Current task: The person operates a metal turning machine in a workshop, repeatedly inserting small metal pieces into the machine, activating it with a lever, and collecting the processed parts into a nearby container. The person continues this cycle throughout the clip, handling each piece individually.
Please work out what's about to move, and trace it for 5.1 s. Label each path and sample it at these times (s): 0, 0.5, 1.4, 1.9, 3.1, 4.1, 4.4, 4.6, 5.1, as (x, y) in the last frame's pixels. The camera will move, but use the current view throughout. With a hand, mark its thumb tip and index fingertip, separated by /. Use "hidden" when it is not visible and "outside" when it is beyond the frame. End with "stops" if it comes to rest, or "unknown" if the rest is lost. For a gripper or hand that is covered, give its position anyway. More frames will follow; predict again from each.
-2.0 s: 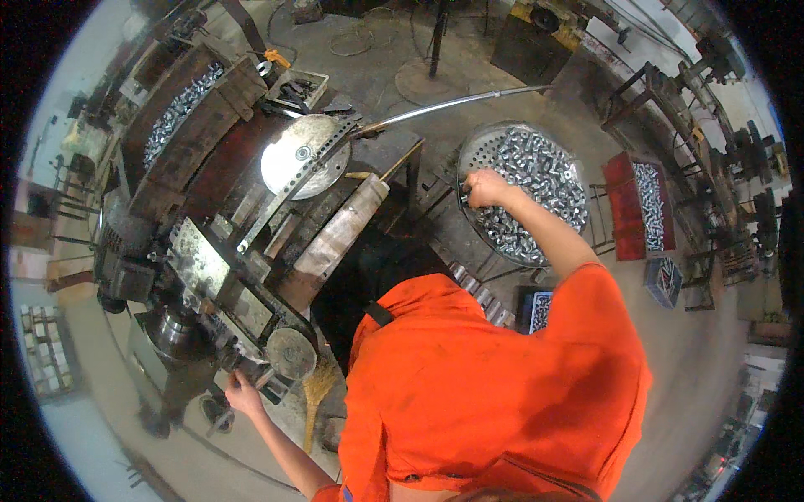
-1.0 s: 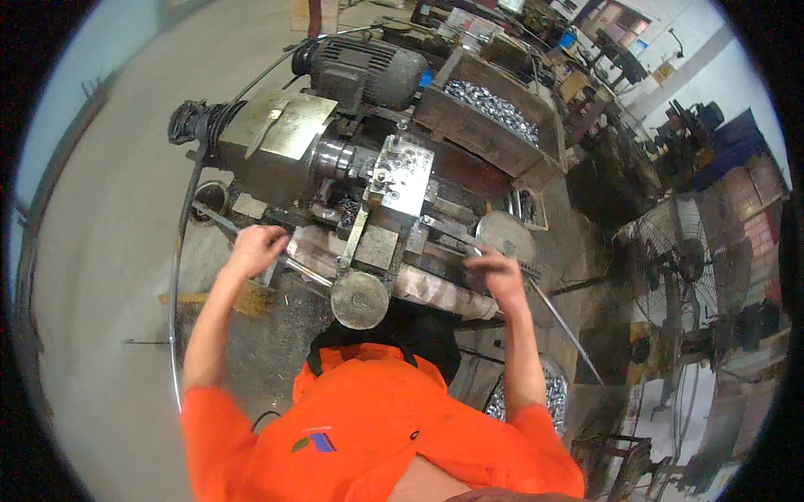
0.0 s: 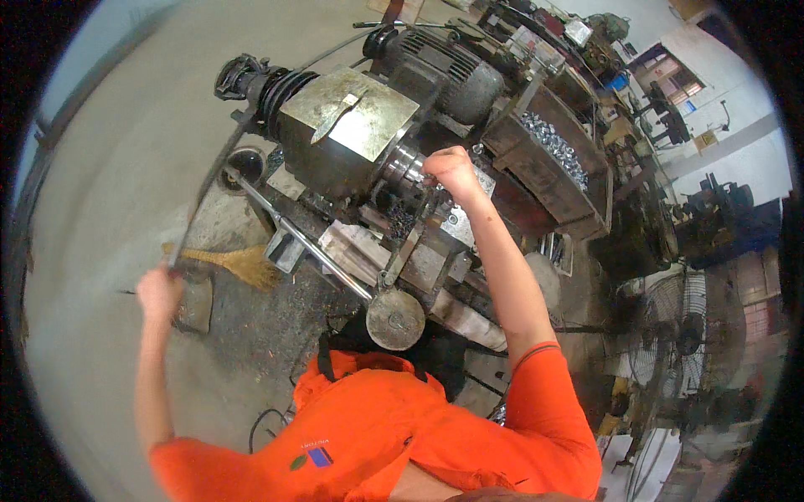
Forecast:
long curved clamping lever: (177, 251) (156, 195) (156, 195) (156, 195) (156, 195) (162, 225) (144, 206) (142, 217) (193, 226)
short cross-slide lever: (299, 236) (299, 236) (285, 232) (280, 228) (293, 233) stops
long steel feed lever: (561, 371) (561, 371) (529, 379) (505, 381) (566, 369) stops
lathe tool carriage block: (465, 211) (465, 211) (432, 189) (449, 191) (467, 194) stops
left hand: (172, 277)/(162, 271) (182, 210)/(174, 202) (243, 185)/(239, 194) (254, 186)/(249, 190) (286, 250)/(273, 250) (158, 242)/(150, 233) (139, 221)/(137, 220) (144, 227)/(141, 225) (199, 263)/(183, 255)
right hand: (426, 168)/(429, 175) (500, 225)/(497, 214) (524, 401)/(529, 403) (489, 408)/(488, 407) (502, 370)/(507, 360) (419, 193)/(417, 184) (415, 194)/(413, 185) (413, 192)/(411, 186) (430, 196)/(434, 187)

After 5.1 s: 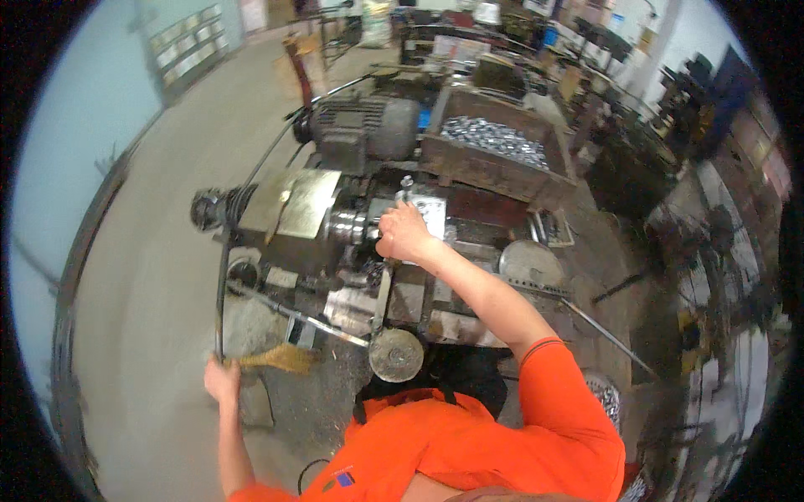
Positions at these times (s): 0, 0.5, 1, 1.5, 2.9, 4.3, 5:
long curved clamping lever: (220, 333) (231, 276) stops
small metal piece: (381, 230) (454, 194) hidden hidden hidden hidden hidden
small metal piece: hidden hidden hidden hidden (543, 441) (575, 445) (561, 412)
left hand: (234, 360)/(219, 357) (266, 331)/(255, 313) (325, 295)/(320, 289) (473, 329)/(468, 317) (531, 371)/(530, 358) (527, 361)/(526, 348) (494, 320)/(490, 307)
right hand: (390, 241)/(393, 231) (456, 237)/(452, 205) (535, 426)/(546, 419) (531, 434)/(535, 434) (529, 444)/(533, 445) (568, 463)/(570, 453) (550, 429)/(555, 417)

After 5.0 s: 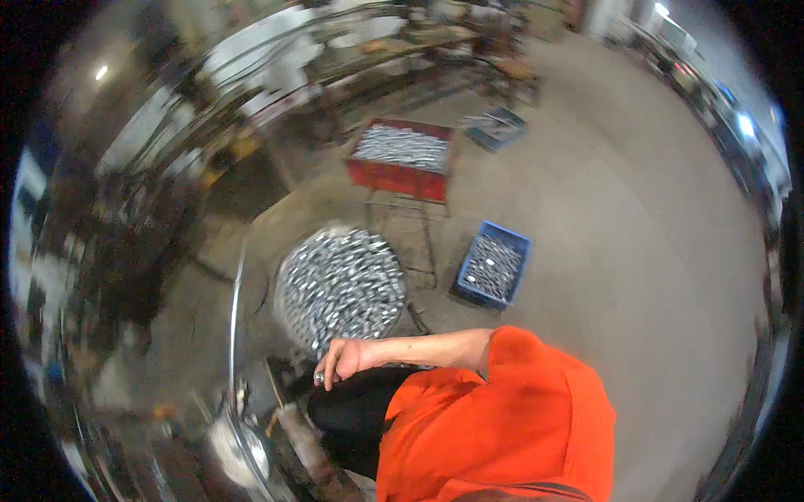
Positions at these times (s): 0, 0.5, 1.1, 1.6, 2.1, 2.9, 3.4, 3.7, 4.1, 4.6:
long steel feed lever: (235, 314) (235, 314) (235, 314) (235, 314) (235, 314) (235, 314) (250, 323) (291, 370) (298, 389) (253, 333)
small metal piece: (320, 376) outside outside outside outside stops
left hand: (300, 452)/(294, 457) outside outside outside outside outside outside outside stops
right hand: (341, 383)/(327, 391) outside outside outside outside (251, 451)/(246, 455) (260, 320)/(251, 313) (312, 357)/(305, 349) (327, 377)/(315, 370) (259, 323)/(236, 320)

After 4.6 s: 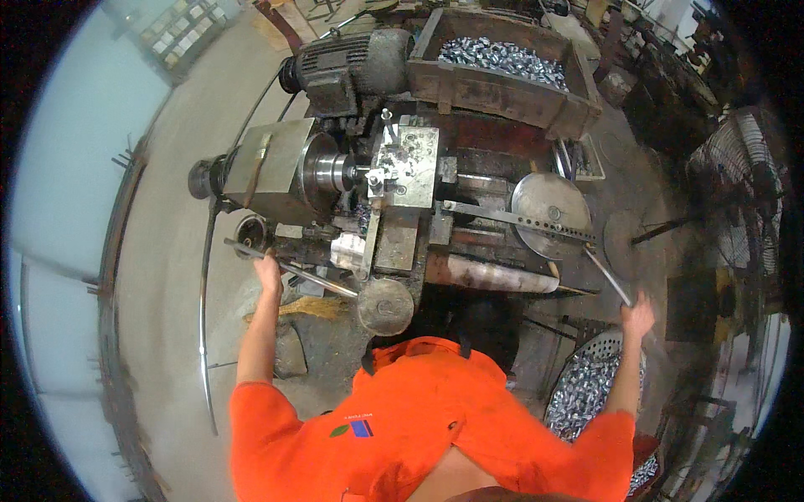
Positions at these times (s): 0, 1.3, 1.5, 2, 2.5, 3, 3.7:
long curved clamping lever: (202, 305) (202, 305) (202, 292) (221, 303) (212, 285) (235, 287) (235, 287)
small metal piece: (361, 173) (361, 173) (368, 169) (360, 172) (436, 56) hidden hidden
left hand: (271, 245)/(271, 247) (307, 297)/(302, 294) (216, 282)/(214, 280) (239, 317)/(231, 326) (242, 300)/(238, 303) (223, 289)/(224, 286) (224, 284)/(228, 283)
right hand: (627, 311)/(643, 290) (487, 223)/(481, 203) (374, 190)/(369, 175) (360, 192)/(362, 180) (428, 103)/(421, 78) (562, 301)/(563, 285) (591, 370)/(593, 369)

